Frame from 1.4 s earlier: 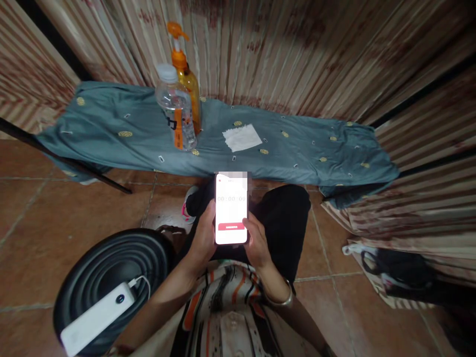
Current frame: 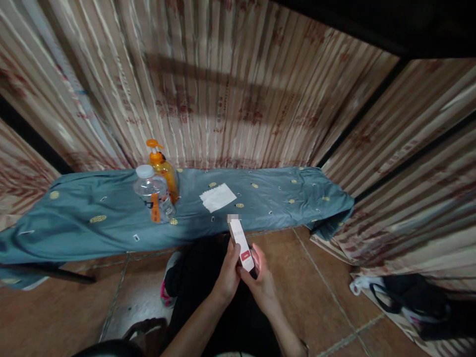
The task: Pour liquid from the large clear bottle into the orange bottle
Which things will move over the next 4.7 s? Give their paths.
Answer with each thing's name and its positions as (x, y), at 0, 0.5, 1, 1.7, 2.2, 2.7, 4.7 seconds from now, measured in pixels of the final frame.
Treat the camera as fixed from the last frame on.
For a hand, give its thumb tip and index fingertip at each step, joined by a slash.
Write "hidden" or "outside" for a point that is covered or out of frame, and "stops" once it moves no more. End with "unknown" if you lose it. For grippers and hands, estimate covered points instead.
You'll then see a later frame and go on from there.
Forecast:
smartphone: (242, 245) (287, 205) (293, 203) (296, 202) (308, 191) (303, 192) (303, 192)
left hand: (239, 241)/(243, 235) (241, 244)/(233, 232) (238, 245)/(232, 235) (217, 241)/(209, 229) (210, 250)/(205, 240) (210, 249)/(207, 240) (181, 248)/(184, 267)

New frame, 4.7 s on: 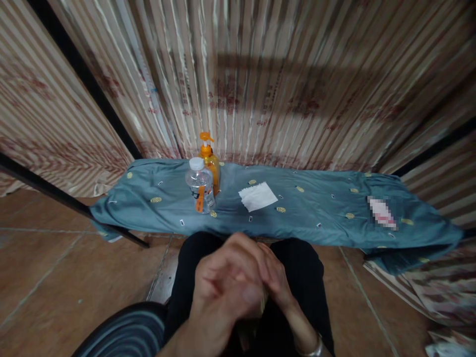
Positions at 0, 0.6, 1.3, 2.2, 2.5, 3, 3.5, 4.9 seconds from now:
large clear bottle with orange label: (201, 189) (200, 185) (222, 188) (222, 189) stops
white bottle cap: (196, 164) (197, 165) (222, 167) (218, 169) (229, 152) (324, 212) hidden hidden
translucent orange bottle: (213, 173) (213, 173) (213, 173) (213, 173) (213, 173) (213, 173) (213, 173) (229, 161)
orange pump head with tube: (206, 144) (206, 144) (206, 144) (206, 144) (206, 144) (206, 144) (206, 144) (234, 137)
left hand: (236, 254)/(231, 269) (202, 180)/(193, 176) (228, 192)/(216, 182) (224, 188)/(217, 182) (226, 190)/(215, 182) (229, 197)/(209, 181) (230, 201)/(211, 184) (227, 199)/(212, 185)
right hand: (255, 255)/(251, 245) (256, 247)/(251, 240) (212, 170)/(227, 165) (222, 174)/(219, 173) (230, 166)/(223, 158) (315, 209)/(320, 212) (316, 210)/(319, 210) (226, 150)/(230, 148)

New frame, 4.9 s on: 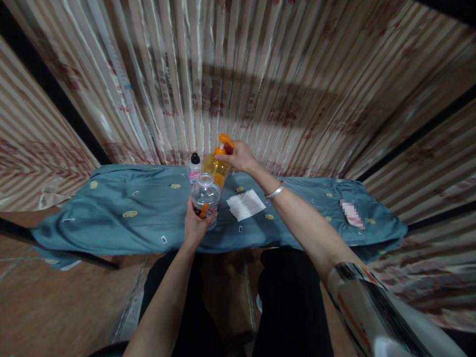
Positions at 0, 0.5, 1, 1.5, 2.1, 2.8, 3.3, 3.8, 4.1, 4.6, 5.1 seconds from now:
translucent orange bottle: (216, 170) (252, 191) (251, 196) (250, 201) (253, 198) (255, 196) (263, 202) (268, 209) (264, 210) (258, 209) (255, 207)
orange pump head with tube: (224, 146) (273, 156) (271, 162) (268, 169) (271, 168) (271, 167) (281, 173) (282, 171) (274, 170) (273, 171) (270, 171)
small pink-label bottle with black pump: (196, 171) (196, 171) (196, 171) (181, 207) (192, 172) (196, 171) (206, 168) stops
left hand: (215, 209)/(197, 195) (218, 217)/(188, 195) (215, 218)/(178, 194) (179, 215)/(173, 206) (192, 164)/(185, 157) (204, 160)/(199, 152) (230, 215)/(212, 193) (271, 226)/(255, 196) (270, 225)/(254, 197) (265, 223)/(246, 196) (262, 224)/(243, 197)
right hand: (214, 158)/(218, 156) (254, 163)/(262, 165) (252, 171)/(258, 171) (251, 179)/(256, 177) (253, 179)/(257, 177) (253, 178)/(257, 178) (260, 183)/(265, 182) (262, 183)/(264, 182) (261, 186)/(260, 184) (264, 181)/(266, 177) (262, 179)/(265, 175)

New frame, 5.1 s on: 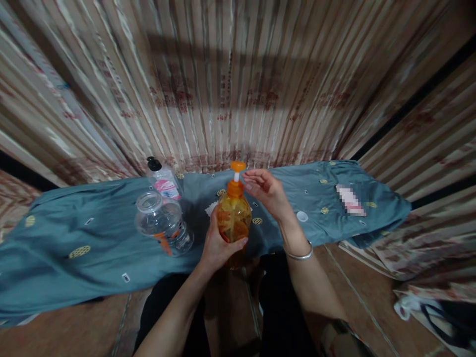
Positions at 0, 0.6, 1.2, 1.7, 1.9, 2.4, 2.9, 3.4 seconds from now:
orange pump head with tube: (237, 178) (240, 178) (273, 162) (424, 109) (302, 156) (274, 194) stops
left hand: (246, 237)/(222, 205) (247, 240)/(224, 204) (244, 244)/(224, 205) (238, 236)/(215, 203) (238, 236)/(213, 203) (241, 236)/(215, 203) (241, 233)/(211, 199) (247, 239)/(210, 199)
right hand: (233, 188)/(241, 177) (229, 192)/(231, 188) (263, 171)/(262, 168) (383, 117)/(382, 118) (287, 158)/(293, 149) (278, 196)/(271, 191) (232, 270)/(234, 222) (218, 256)/(220, 235)

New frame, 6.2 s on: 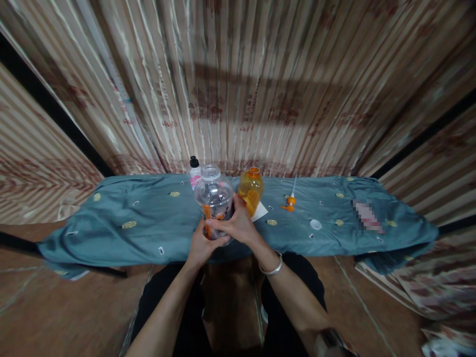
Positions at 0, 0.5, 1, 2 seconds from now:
large clear bottle with orange label: (214, 200) (216, 200) (202, 201) (204, 207)
left hand: (214, 217)/(211, 212) (199, 214)/(213, 216) (184, 212)/(197, 212) (181, 217)/(186, 217)
right hand: (200, 223)/(214, 198) (197, 218)/(213, 190) (243, 202)/(266, 181) (239, 212)/(246, 196)

